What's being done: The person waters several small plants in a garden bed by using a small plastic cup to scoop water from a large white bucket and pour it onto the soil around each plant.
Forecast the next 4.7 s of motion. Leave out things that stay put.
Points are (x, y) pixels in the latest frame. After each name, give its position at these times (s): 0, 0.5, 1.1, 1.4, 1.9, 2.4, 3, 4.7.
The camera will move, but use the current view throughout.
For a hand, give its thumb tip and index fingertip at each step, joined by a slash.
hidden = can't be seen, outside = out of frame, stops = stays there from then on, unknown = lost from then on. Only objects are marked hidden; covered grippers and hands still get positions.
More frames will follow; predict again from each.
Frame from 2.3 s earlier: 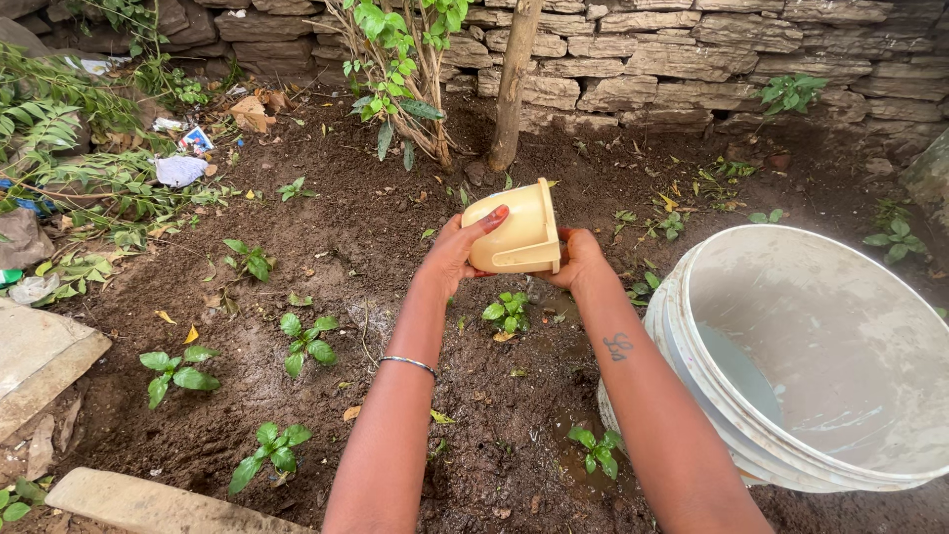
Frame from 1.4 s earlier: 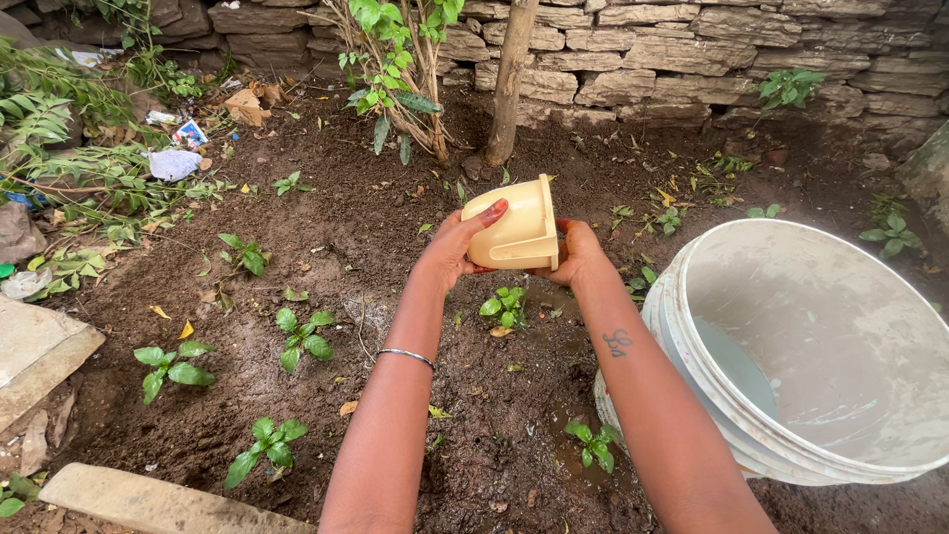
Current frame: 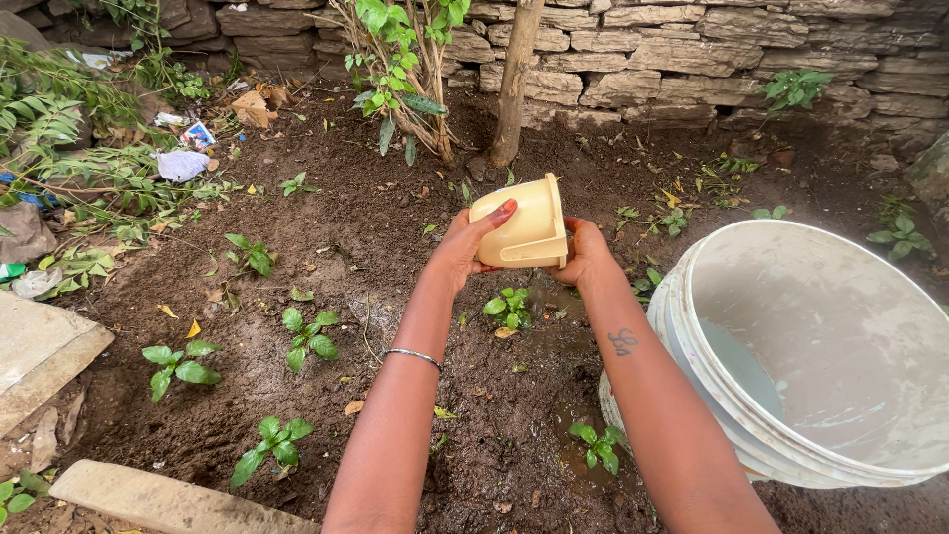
small beige plastic cup with handle: (520, 224) (494, 207) (433, 210) (424, 210) (409, 206) (367, 204) (364, 236) (317, 265)
left hand: (510, 205)/(490, 212) (471, 189)/(468, 200) (398, 188)/(412, 200) (397, 193)/(392, 202) (380, 192)/(384, 201) (308, 208)/(342, 205) (305, 238)/(348, 234) (263, 277)/(299, 252)
right hand: (568, 220)/(552, 219) (553, 203)/(545, 202) (507, 204)/(490, 209) (492, 205)/(488, 210) (478, 199)/(454, 218) (502, 178)/(472, 177) (520, 255)/(480, 211) unknown

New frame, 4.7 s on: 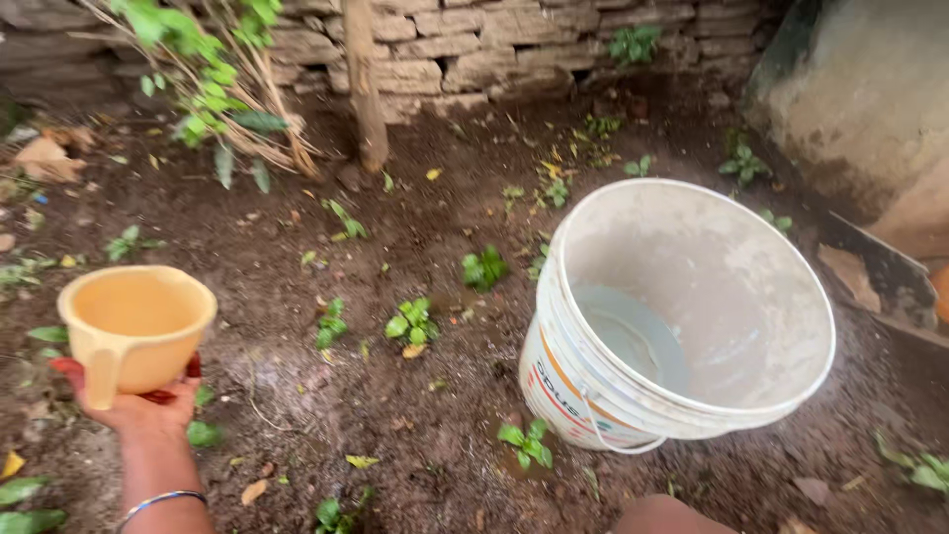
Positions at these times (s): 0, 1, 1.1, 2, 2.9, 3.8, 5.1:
small beige plastic cup with handle: (136, 329) (272, 268) (284, 272) (235, 269) (246, 267) (284, 224) (254, 217)
left hand: (52, 369)/(108, 319) (196, 254)/(254, 257) (206, 252)/(263, 258) (152, 277)/(204, 269) (169, 249)/(241, 266) (206, 187)/(283, 233) (150, 181)/(237, 219)

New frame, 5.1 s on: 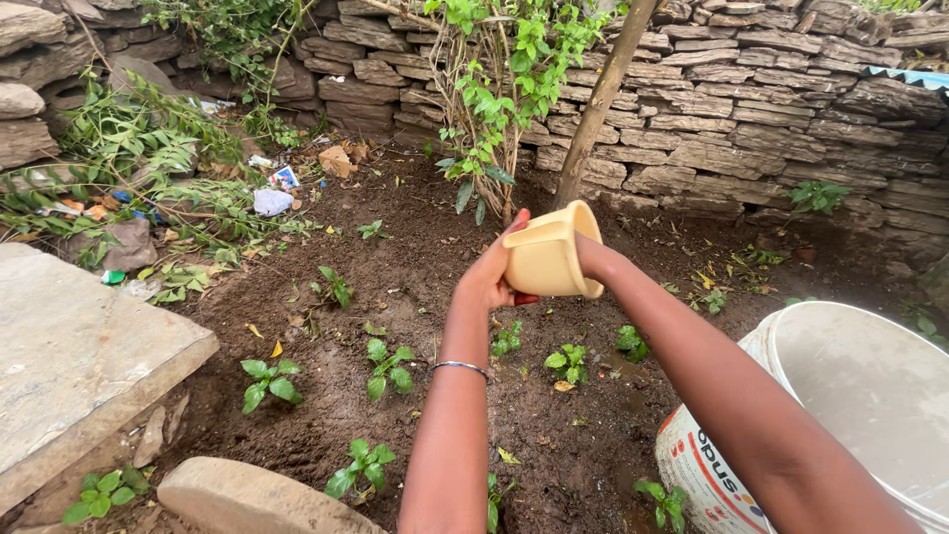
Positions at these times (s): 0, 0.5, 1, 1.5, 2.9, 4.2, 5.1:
small beige plastic cup with handle: (553, 252) (455, 284) (340, 293) (355, 272) (342, 348) (368, 326) (352, 280)
left hand: (517, 211)/(530, 250) (425, 249)/(449, 271) (289, 276)/(313, 285) (295, 247)/(332, 263) (291, 302)/(313, 313) (328, 283)/(344, 292) (322, 250)/(301, 285)
right hand: (530, 257)/(524, 252) (487, 293)/(492, 308) (431, 278)/(417, 283) (440, 314)/(430, 314) (376, 393)/(355, 392) (391, 380)/(375, 378) (422, 312)/(410, 301)

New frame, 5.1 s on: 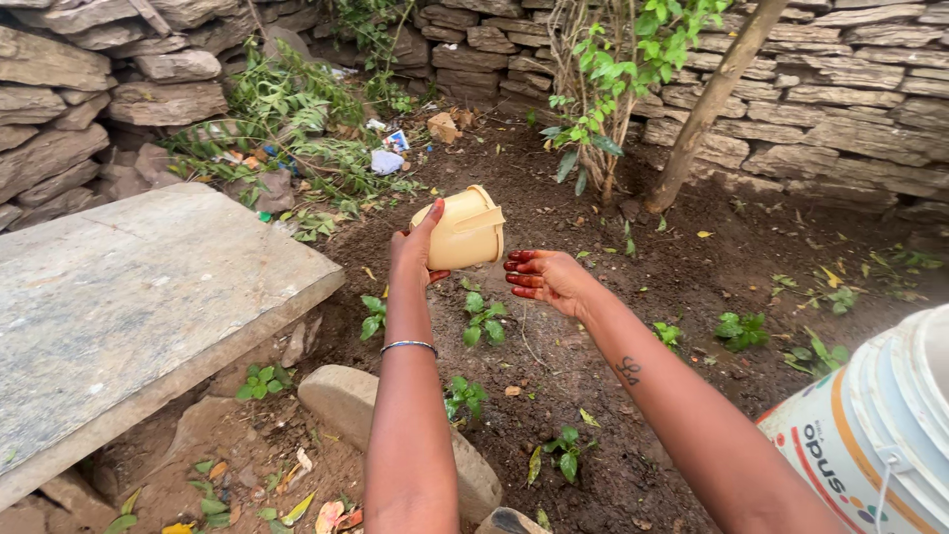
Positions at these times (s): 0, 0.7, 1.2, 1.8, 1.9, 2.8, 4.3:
small beige plastic cup with handle: (461, 230) (695, 217) outside hidden hidden outside (600, 315)
left hand: (441, 199)/(416, 232) (642, 200)/(632, 221) (532, 249)/(528, 262) (534, 270)/(532, 281) (536, 268)/(532, 279) (525, 296)/(498, 291) (456, 293)/(456, 299)
right hand: (522, 265)/(510, 256) (748, 214)/(737, 208) outside (808, 429)/(795, 419) (805, 424)/(792, 415) outside (587, 287)/(553, 285)

